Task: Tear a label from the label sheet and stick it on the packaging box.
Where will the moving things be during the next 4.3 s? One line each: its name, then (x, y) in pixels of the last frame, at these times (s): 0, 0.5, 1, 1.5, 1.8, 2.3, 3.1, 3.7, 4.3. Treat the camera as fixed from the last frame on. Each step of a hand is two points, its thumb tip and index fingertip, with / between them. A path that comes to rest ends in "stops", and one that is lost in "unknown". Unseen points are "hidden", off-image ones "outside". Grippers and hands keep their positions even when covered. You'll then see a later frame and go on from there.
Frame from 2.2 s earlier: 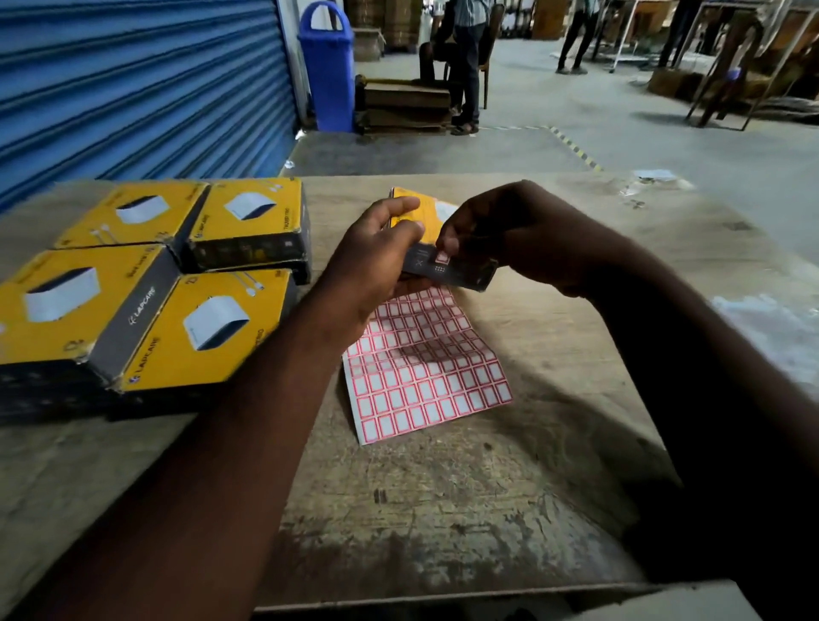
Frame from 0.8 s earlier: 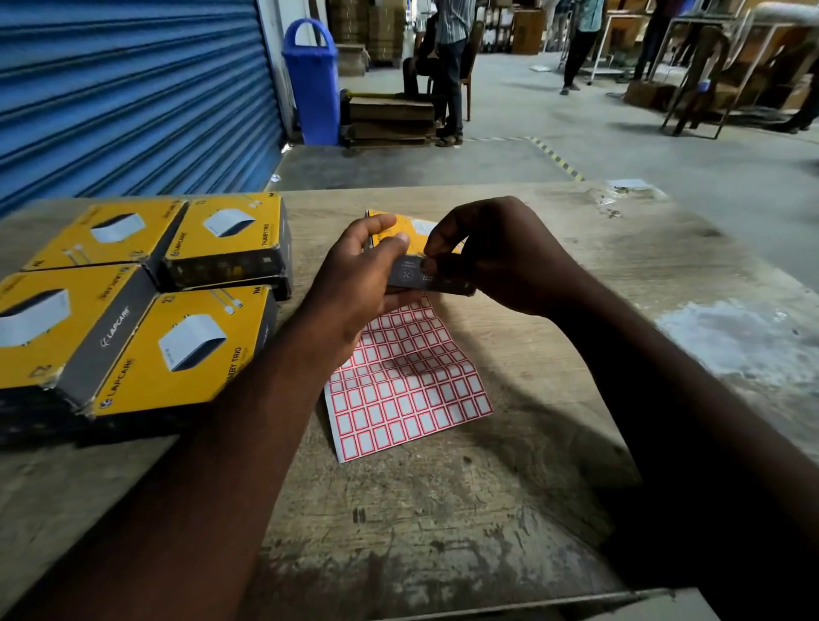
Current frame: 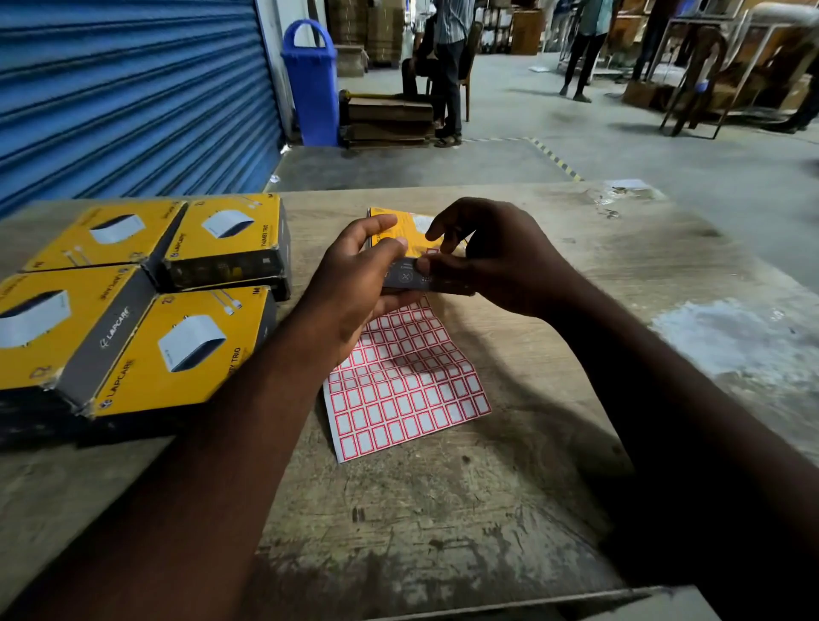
yellow packaging box: (416, 248) (418, 237) (432, 202) (430, 202) (422, 213) (424, 224) (427, 233) (414, 229) (417, 226)
left hand: (401, 241)/(399, 218) (392, 236)/(394, 211) (409, 237)/(412, 193) (396, 232)/(406, 193) (423, 243)/(398, 203) (415, 238)/(405, 211) (410, 265)/(402, 212) (413, 232)/(389, 209) (406, 212)/(397, 210)
right hand: (418, 261)/(431, 237) (417, 252)/(442, 205) (434, 253)/(431, 254) (423, 238)/(420, 243) (440, 209)/(421, 231) (434, 242)/(422, 256) (425, 260)/(443, 223) (427, 256)/(446, 203) (424, 257)/(449, 192)

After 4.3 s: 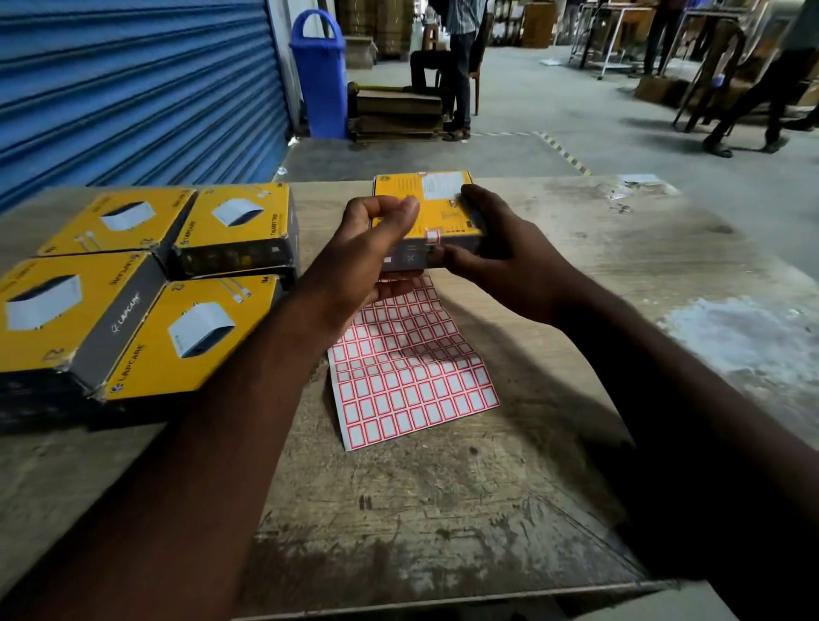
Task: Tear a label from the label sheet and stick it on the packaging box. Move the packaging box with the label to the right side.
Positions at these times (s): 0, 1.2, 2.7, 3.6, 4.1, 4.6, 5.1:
yellow packaging box: (429, 218) (423, 226) (563, 251) (621, 246) stops
yellow packaging box: (60, 321) (60, 321) (60, 321) (60, 321) (60, 321) (60, 321) outside
left hand: (418, 202)/(409, 201) (403, 224)/(382, 201) (568, 255)/(535, 241) (630, 276)/(598, 228) (470, 256)/(462, 218) (190, 311)/(187, 270) (181, 365)/(150, 321)
right hand: (435, 248)/(462, 184) (448, 238)/(443, 219) (613, 242)/(607, 253) (674, 247)/(668, 259) (523, 233)/(518, 218) (215, 312)/(224, 323) (231, 340)/(246, 343)

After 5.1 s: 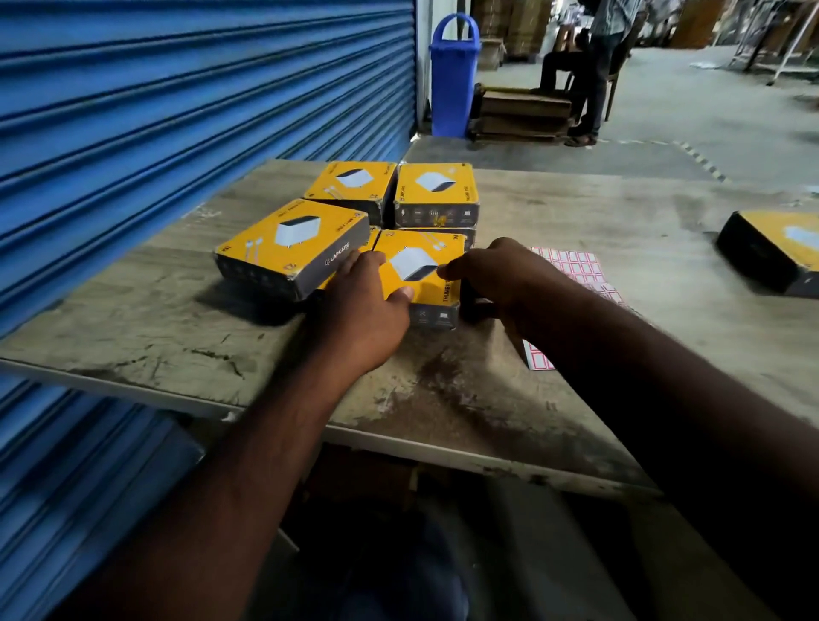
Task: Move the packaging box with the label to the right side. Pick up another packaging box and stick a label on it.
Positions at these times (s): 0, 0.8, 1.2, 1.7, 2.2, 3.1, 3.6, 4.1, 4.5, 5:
yellow packaging box: (415, 274) (462, 228) (539, 222) (587, 228) (565, 203) (553, 209) (555, 236) (568, 221) stops
red and white label sheet: (573, 294) (573, 294) (573, 294) (573, 294) (573, 294) (584, 360) (581, 357) (600, 320) (608, 319) (597, 336)
left hand: (407, 284)/(382, 251) (454, 248)/(433, 192) (518, 156)/(515, 157) (570, 194)/(566, 185) (541, 199)/(516, 181) (530, 200)/(506, 182) (530, 227)/(506, 234) (558, 235)/(555, 249) (554, 235)/(557, 241) (550, 241)/(552, 259)
right hand: (442, 273)/(452, 277) (480, 238)/(488, 229) (573, 187)/(582, 163) (634, 183)/(614, 199) (582, 227)/(595, 214) (618, 292)/(604, 294) (598, 290)/(585, 284) (601, 257)/(601, 244) (584, 245)/(584, 210) (573, 262)/(573, 241)

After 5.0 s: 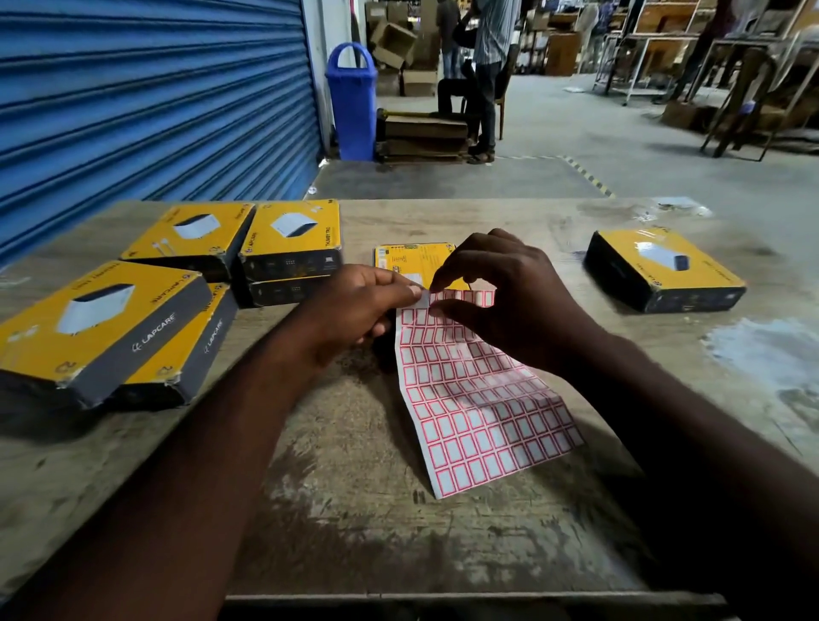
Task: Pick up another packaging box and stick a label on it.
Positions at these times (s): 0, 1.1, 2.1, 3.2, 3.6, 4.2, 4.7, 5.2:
yellow packaging box: (418, 269) (418, 269) (412, 287) (412, 287) (413, 288) (413, 288) (417, 286) (417, 261)
red and white label sheet: (473, 387) (481, 431) (477, 445) stops
small red-bordered label: hidden (443, 294) (430, 311) (427, 305) (427, 306) (428, 310) (429, 311) (426, 280)
left hand: (413, 288)/(420, 305) (430, 323)/(438, 332) (402, 299)/(408, 286) (402, 303)/(405, 286) (402, 304)/(403, 285) (400, 305)/(401, 285) (412, 320)/(387, 262) (411, 279)/(398, 247)
right hand: (438, 309)/(434, 287) (439, 293)/(455, 290) (447, 305)/(429, 308) (417, 318)/(429, 294) (415, 312)/(425, 297) (435, 278)/(448, 276) (427, 272)/(459, 266) (426, 286)/(439, 237)

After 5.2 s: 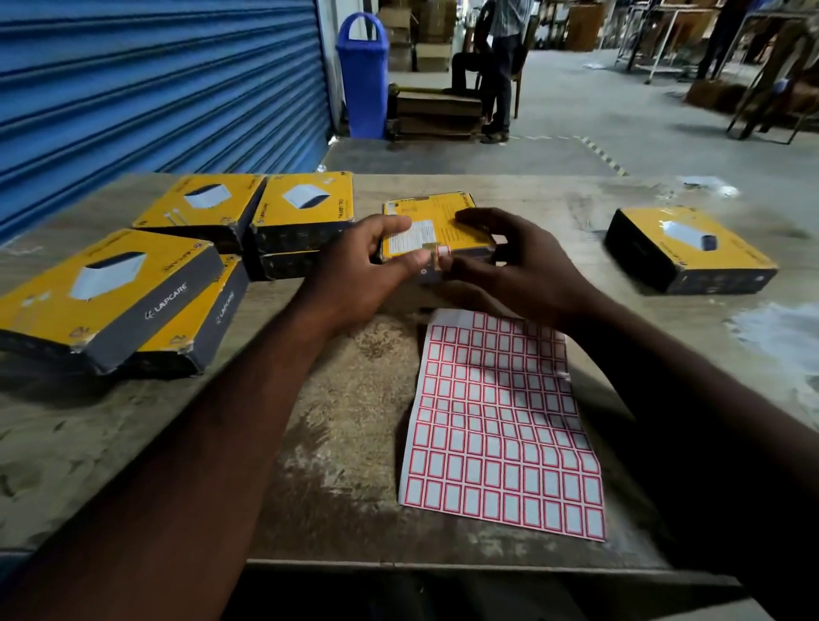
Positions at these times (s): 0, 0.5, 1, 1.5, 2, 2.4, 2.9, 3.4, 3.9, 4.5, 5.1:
yellow packaging box: (435, 234) (431, 237) (433, 237) (421, 228) (438, 232) (438, 233) (448, 230) (466, 269) (421, 232) (437, 244) (431, 251)
small red-bordered label: (443, 255) (439, 261) (441, 260) (444, 262) (447, 264) (449, 262) (464, 260) hidden hidden hidden hidden
left hand: (427, 253)/(414, 221) (433, 247)/(417, 222) (423, 265)/(414, 214) (429, 245)/(406, 218) (419, 248)/(414, 211) (426, 243)/(417, 214) (427, 239)/(405, 208) (411, 229)/(422, 254) (392, 220)/(368, 216) (400, 240)/(412, 256) (427, 282)/(421, 312)
right hand: (443, 260)/(457, 211) (444, 270)/(450, 223) (442, 249)/(455, 218) (432, 262)/(443, 219) (445, 241)/(465, 229) (455, 235)/(469, 228) (480, 233)/(498, 214) (497, 217)/(494, 222) (429, 264)/(443, 227) (452, 275)/(450, 244) (452, 301)/(467, 307)

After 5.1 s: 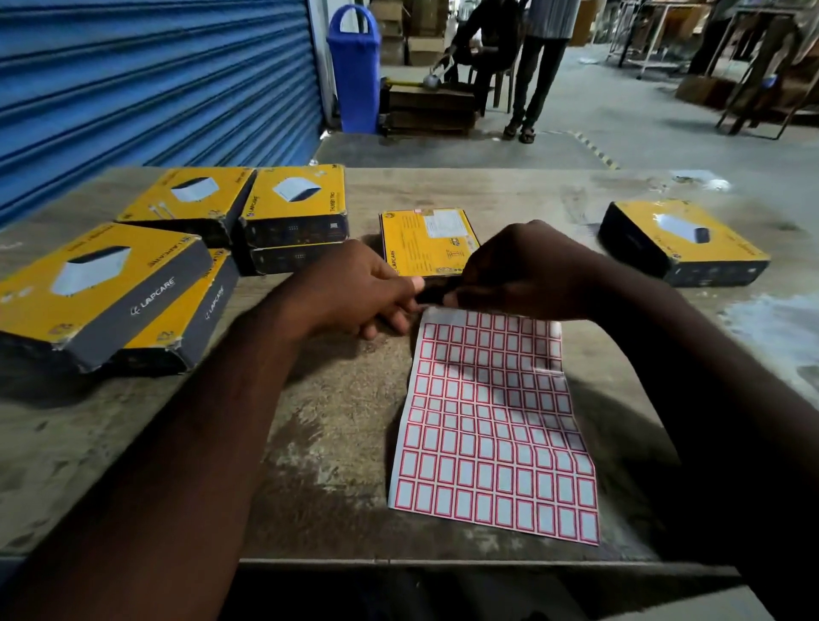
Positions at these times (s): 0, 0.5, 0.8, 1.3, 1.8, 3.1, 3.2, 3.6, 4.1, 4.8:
red and white label sheet: (491, 415) (479, 391) (454, 378) (468, 372) (468, 366) (471, 374) (476, 378) (482, 380) (466, 382) (467, 394)
left hand: (420, 275)/(414, 305) (436, 309)/(431, 315) (423, 285)/(416, 304) (425, 286)/(417, 305) (420, 279)/(412, 301) (422, 282)/(418, 303) (423, 282)/(418, 304) (426, 287)/(420, 304) (439, 303)/(424, 311) (434, 317)/(431, 320)
right hand: (446, 294)/(461, 300) (444, 282)/(448, 269) (443, 291)/(438, 282) (433, 296)/(421, 274) (435, 290)/(423, 274) (444, 281)/(436, 286) stops

